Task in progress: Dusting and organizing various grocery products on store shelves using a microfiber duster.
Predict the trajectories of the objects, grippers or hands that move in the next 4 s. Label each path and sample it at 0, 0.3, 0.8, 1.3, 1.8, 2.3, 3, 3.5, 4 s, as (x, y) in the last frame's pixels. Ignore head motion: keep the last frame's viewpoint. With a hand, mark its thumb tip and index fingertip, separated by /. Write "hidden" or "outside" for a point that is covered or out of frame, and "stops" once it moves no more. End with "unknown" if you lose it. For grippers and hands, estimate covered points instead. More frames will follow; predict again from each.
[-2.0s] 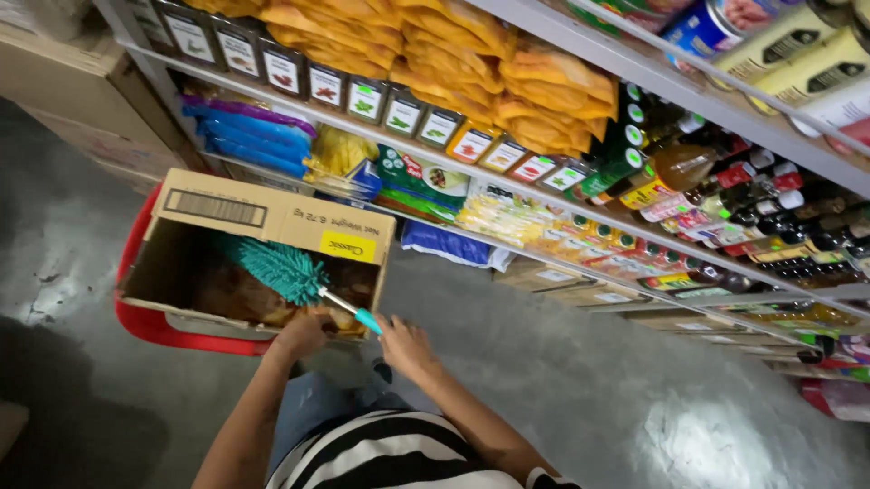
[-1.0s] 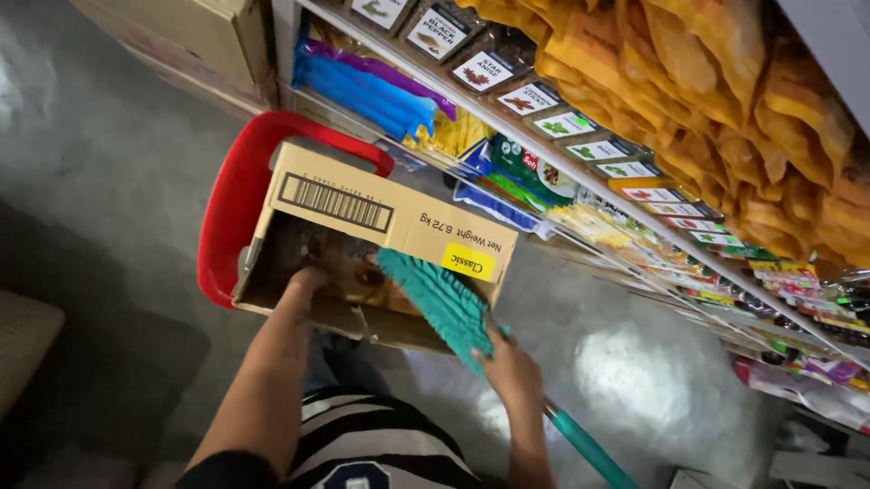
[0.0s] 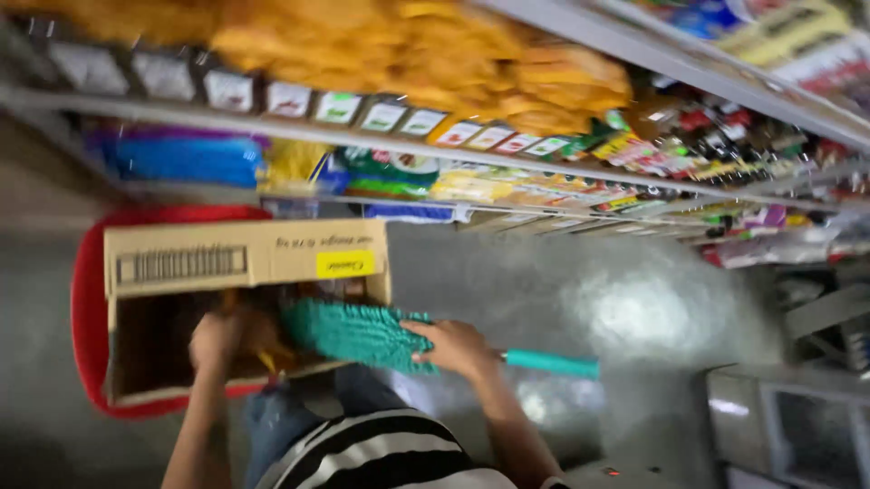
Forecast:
teal microfiber duster: (381, 338) (390, 334) (355, 286) (331, 304) (348, 309) (357, 281) (383, 269) (388, 266) (403, 255)
yellow OldTown coffee pouch: (253, 334) (137, 371) (322, 272) (322, 274) (311, 268) (297, 287) (289, 280) (268, 261) (292, 270)
left hand: (228, 320)/(219, 328) (136, 351)/(140, 357) (291, 281)/(291, 280) (277, 301)/(302, 293) (258, 289)/(269, 283) (270, 308)/(264, 292) (242, 306)/(195, 291) (295, 286)/(293, 253) (261, 294)/(265, 282)
right hand: (413, 359)/(401, 318) (465, 348)/(454, 309) (403, 337)/(415, 308) (397, 343)/(406, 299) (421, 346)/(410, 310) (405, 336)/(425, 300) (406, 321)/(430, 293) (408, 325)/(436, 298) (423, 329)/(429, 311)

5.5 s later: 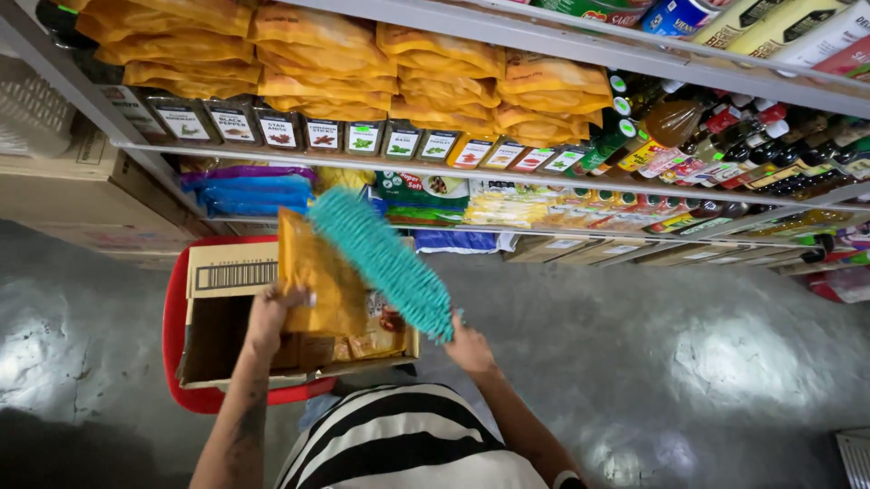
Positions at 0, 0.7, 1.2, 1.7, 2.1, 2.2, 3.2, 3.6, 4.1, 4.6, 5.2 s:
teal microfiber duster: (397, 276) (407, 273) (400, 271) (383, 302) (375, 351) (350, 345) (339, 369) stops
yellow OldTown coffee pouch: (319, 278) (328, 286) (340, 298) (325, 303) (129, 261) (151, 258) (383, 255) (371, 271) (370, 281) (368, 264) (386, 279)
left hand: (304, 294)/(306, 289) (293, 308)/(271, 289) (311, 305)/(312, 305) (305, 296)/(308, 295) (135, 298)/(119, 287) (152, 297)/(136, 279) (345, 235)/(337, 233) (335, 230)/(325, 228) (333, 246)/(334, 230) (350, 288)/(339, 246) (301, 271)/(312, 263)
right hand: (444, 341)/(453, 309) (447, 329)/(461, 298) (451, 323)/(461, 293) (455, 349)/(461, 314) (439, 362)/(424, 330) (399, 352)/(384, 319) (440, 247)/(444, 244) (429, 243)/(434, 244) (419, 252)/(425, 250) (441, 241)/(442, 245) (399, 296)/(402, 283)

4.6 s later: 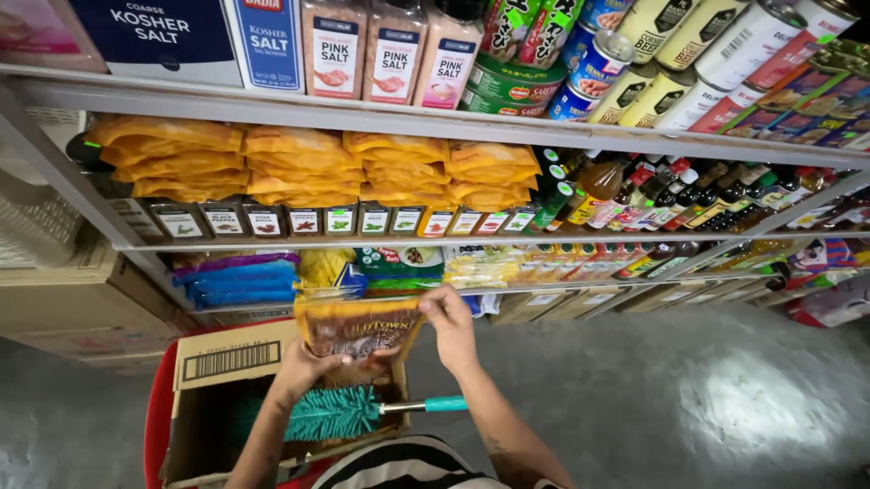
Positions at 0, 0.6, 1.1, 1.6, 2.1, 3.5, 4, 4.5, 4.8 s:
yellow OldTown coffee pouch: (360, 334) (379, 347) (379, 351) (370, 357) (369, 356) (366, 364) (339, 370) (374, 371) (385, 360)
left hand: (346, 360)/(333, 322) (299, 352)/(309, 343) (355, 364)/(349, 350) (362, 368)/(360, 351) (342, 375)/(349, 359) (356, 362)/(362, 348) (326, 354)/(326, 346) (358, 382)/(348, 354) (378, 376)/(363, 358)
right hand: (424, 304)/(425, 307) (393, 362)/(395, 350) (395, 349)/(391, 346) (394, 387)/(391, 357) (417, 366)/(400, 342) (397, 364)/(382, 338) (378, 409)/(372, 402) (405, 357)/(413, 338) (404, 350)/(408, 327)

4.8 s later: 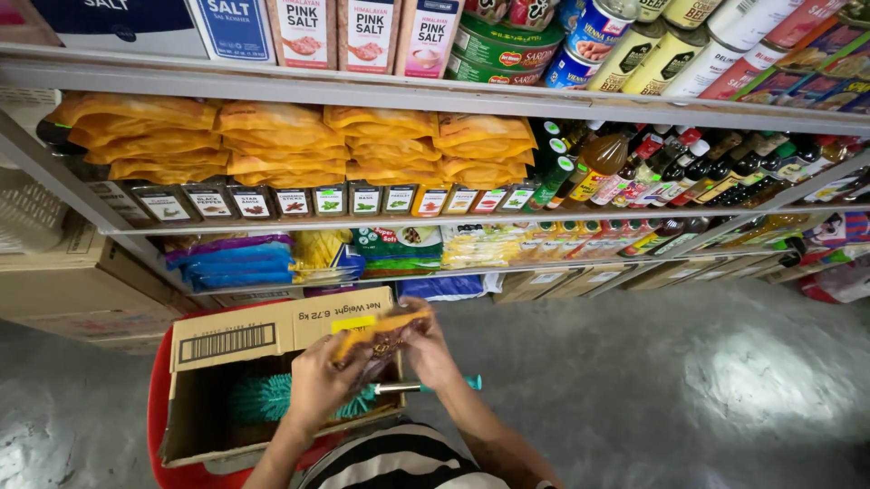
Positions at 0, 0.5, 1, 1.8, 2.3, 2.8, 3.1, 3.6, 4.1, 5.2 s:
yellow OldTown coffee pouch: (378, 340) (371, 326) (372, 319) (383, 310) (406, 334) (404, 313) (387, 315) (379, 300) (380, 308) (385, 312)
left hand: (370, 355)/(355, 337) (358, 356)/(349, 330) (351, 353)/(338, 335) (375, 350)/(366, 342) (354, 357)/(372, 328) (376, 343)/(365, 311) (367, 341)/(357, 347) (370, 327)/(371, 324) (370, 332)/(370, 328) (373, 354)/(382, 339)
right hand: (397, 329)/(401, 306) (390, 337)/(390, 332) (387, 349)/(381, 337) (404, 335)/(399, 323) (433, 327)/(414, 320) (417, 323)/(416, 310) (435, 312)/(425, 299) (398, 336)/(393, 313) (399, 320)/(391, 308) (409, 330)/(411, 307)

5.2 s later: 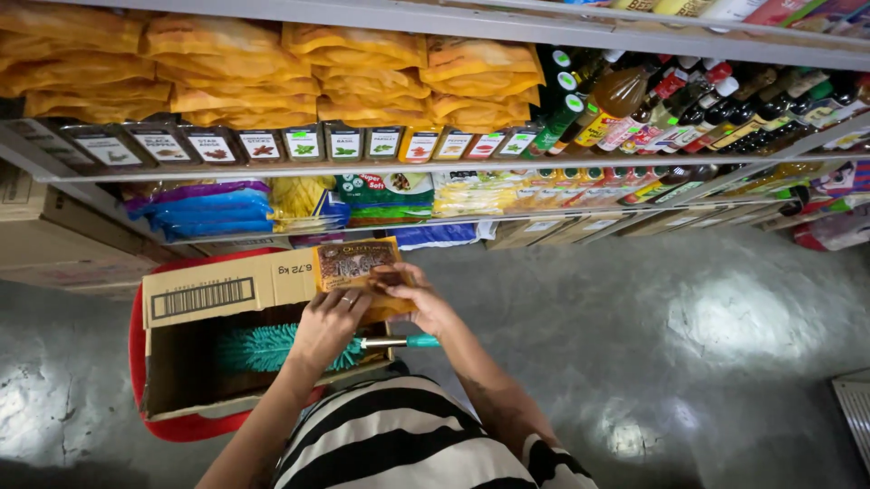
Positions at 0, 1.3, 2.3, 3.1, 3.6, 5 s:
teal microfiber duster: (288, 348) (288, 348) (288, 348) (237, 334) (256, 322) (714, 199)
yellow OldTown coffee pouch: (362, 278) (336, 258) (303, 192) (291, 196) stops
left hand: (352, 314)/(362, 299) (323, 294)/(318, 276) (264, 195)/(266, 192) (314, 354)/(303, 324) (313, 319)/(322, 290) (537, 291)/(544, 282)
right hand: (391, 289)/(394, 264) (357, 282)/(356, 256) (337, 197)/(340, 186) (362, 337)/(363, 332) (380, 341)/(378, 322) (594, 258)/(600, 246)

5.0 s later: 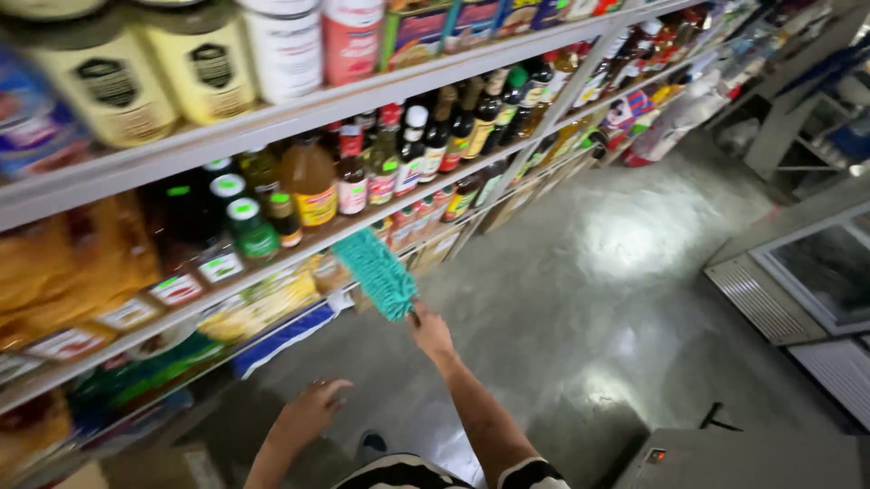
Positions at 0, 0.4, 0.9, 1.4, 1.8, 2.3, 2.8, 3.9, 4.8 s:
teal microfiber duster: (382, 281) (448, 252) (536, 249) (526, 233) (548, 248) (615, 163) (619, 149) (616, 129) (734, 48)
left hand: (340, 401)/(345, 385) (428, 330)/(431, 307) (488, 295)/(489, 276) (518, 274)/(510, 244) (535, 273)/(531, 252) (591, 224)/(583, 210) (600, 215)/(590, 199) (613, 180)/(603, 183) (696, 120)/(695, 108)
right hand: (408, 312)/(412, 295) (466, 292)/(472, 274) (531, 296)/(539, 290) (528, 282)/(538, 275) (556, 285)/(563, 279) (617, 197)/(613, 199) (629, 186)/(631, 179) (619, 150)/(613, 157) (758, 89)/(756, 81)

